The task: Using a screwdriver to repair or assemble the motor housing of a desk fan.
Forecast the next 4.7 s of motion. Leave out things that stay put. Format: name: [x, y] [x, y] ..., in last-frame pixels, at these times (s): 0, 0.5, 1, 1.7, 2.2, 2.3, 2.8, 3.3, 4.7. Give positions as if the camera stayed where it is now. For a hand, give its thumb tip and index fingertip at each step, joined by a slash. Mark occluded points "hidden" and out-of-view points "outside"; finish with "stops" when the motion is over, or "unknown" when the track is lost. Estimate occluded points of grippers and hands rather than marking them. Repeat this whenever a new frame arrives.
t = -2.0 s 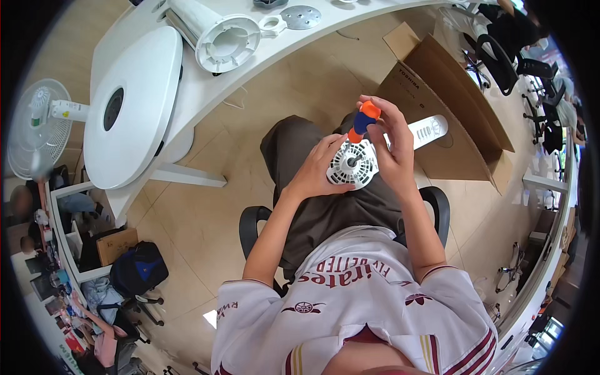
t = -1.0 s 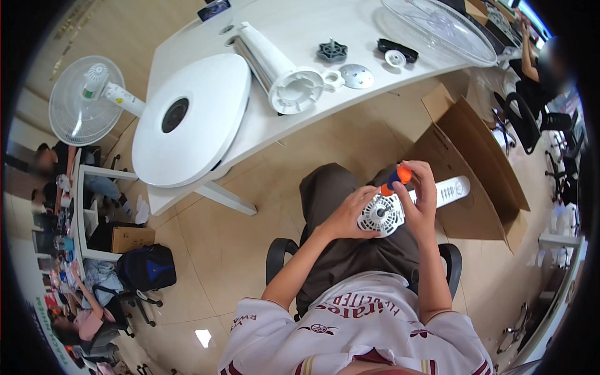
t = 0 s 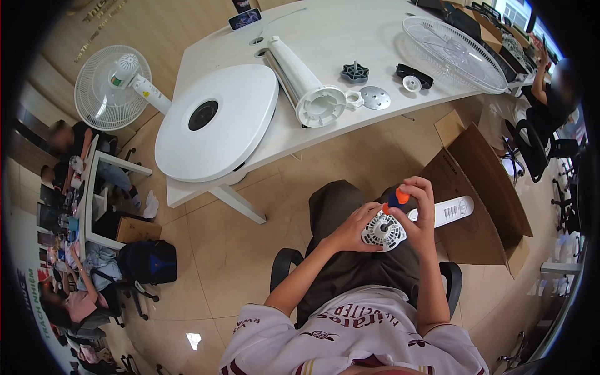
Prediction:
right hand: [393, 207]/[401, 186] [392, 203]/[399, 184] [390, 203]/[398, 180] [392, 203]/[397, 182] [392, 201]/[396, 180] [392, 200]/[396, 178] [390, 199]/[397, 177] [396, 195]/[399, 173] [400, 196]/[402, 175]

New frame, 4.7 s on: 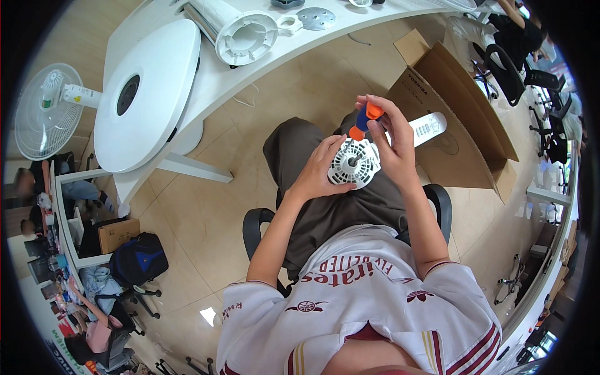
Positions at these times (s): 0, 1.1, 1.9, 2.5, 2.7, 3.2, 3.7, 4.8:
orange and blue screwdriver: [361, 126] [430, 31] outside outside outside [428, 9] [407, 137] [379, 156]
right hand: [367, 123]/[365, 98] [448, 26]/outside outside outside outside [447, 12]/[462, 9] [425, 141]/[442, 115] [383, 155]/[392, 132]

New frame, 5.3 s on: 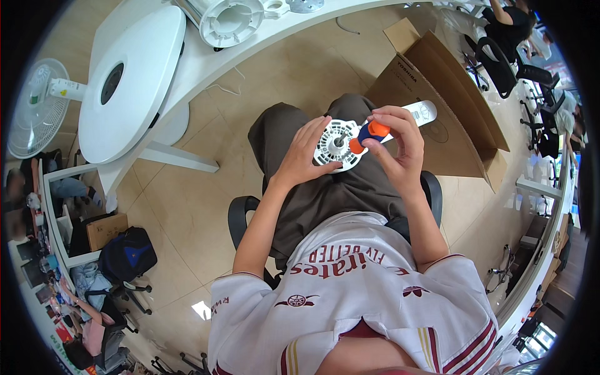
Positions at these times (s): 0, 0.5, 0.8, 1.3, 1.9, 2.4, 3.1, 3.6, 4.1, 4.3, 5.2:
orange and blue screwdriver: [363, 140] [360, 144] [360, 146] [359, 149] [360, 143] [357, 144] [362, 140] [363, 147] [350, 141] [352, 148] [357, 134]
right hand: [362, 142]/[373, 116] [357, 146]/[367, 122] [360, 148]/[368, 124] [366, 155]/[363, 137] [372, 141]/[367, 126] [370, 145]/[363, 130] [368, 138]/[369, 125] [375, 140]/[374, 130] [362, 139]/[358, 125] [364, 148]/[366, 133] [368, 129]/[367, 116]

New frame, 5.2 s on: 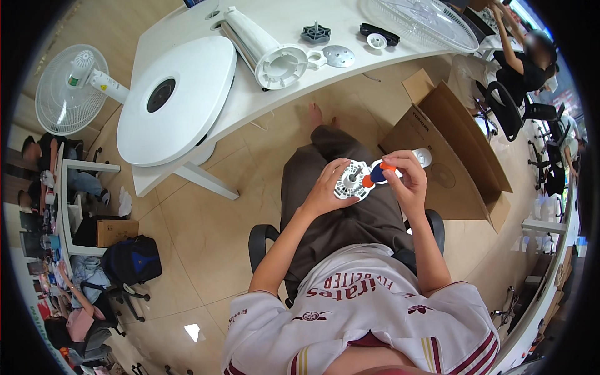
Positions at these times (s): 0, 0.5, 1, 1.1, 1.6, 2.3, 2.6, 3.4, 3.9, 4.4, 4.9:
orange and blue screwdriver: [374, 177] [371, 167] [368, 169] [367, 168] [367, 171] [369, 168] [368, 170] [371, 168] [377, 168] [388, 173] [374, 168]
right hand: [383, 173]/[384, 162] [380, 159]/[380, 147] [377, 161]/[373, 149] [376, 160]/[372, 146] [373, 165]/[373, 155] [382, 160]/[375, 150] [378, 162]/[376, 150] [380, 161]/[376, 148] [389, 158]/[388, 148] [397, 165]/[399, 153] [377, 164]/[382, 149]

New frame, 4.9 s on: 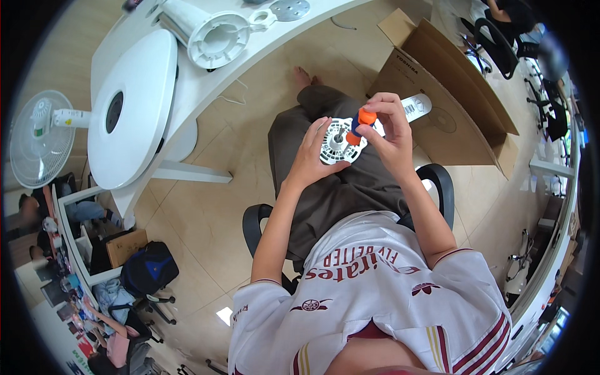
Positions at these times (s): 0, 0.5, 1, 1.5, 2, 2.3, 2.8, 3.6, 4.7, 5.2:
orange and blue screwdriver: [357, 131] [345, 134] [344, 135] [347, 134] [344, 135] [347, 136] stops
right hand: [360, 126]/[363, 107] [354, 127]/[351, 112] [350, 130]/[346, 111] [351, 135]/[349, 111] [346, 137]/[346, 115] [349, 134]/[352, 111] [351, 135]/[350, 115] [352, 132]/[352, 116] [356, 129]/[352, 115] [358, 127]/[353, 115]

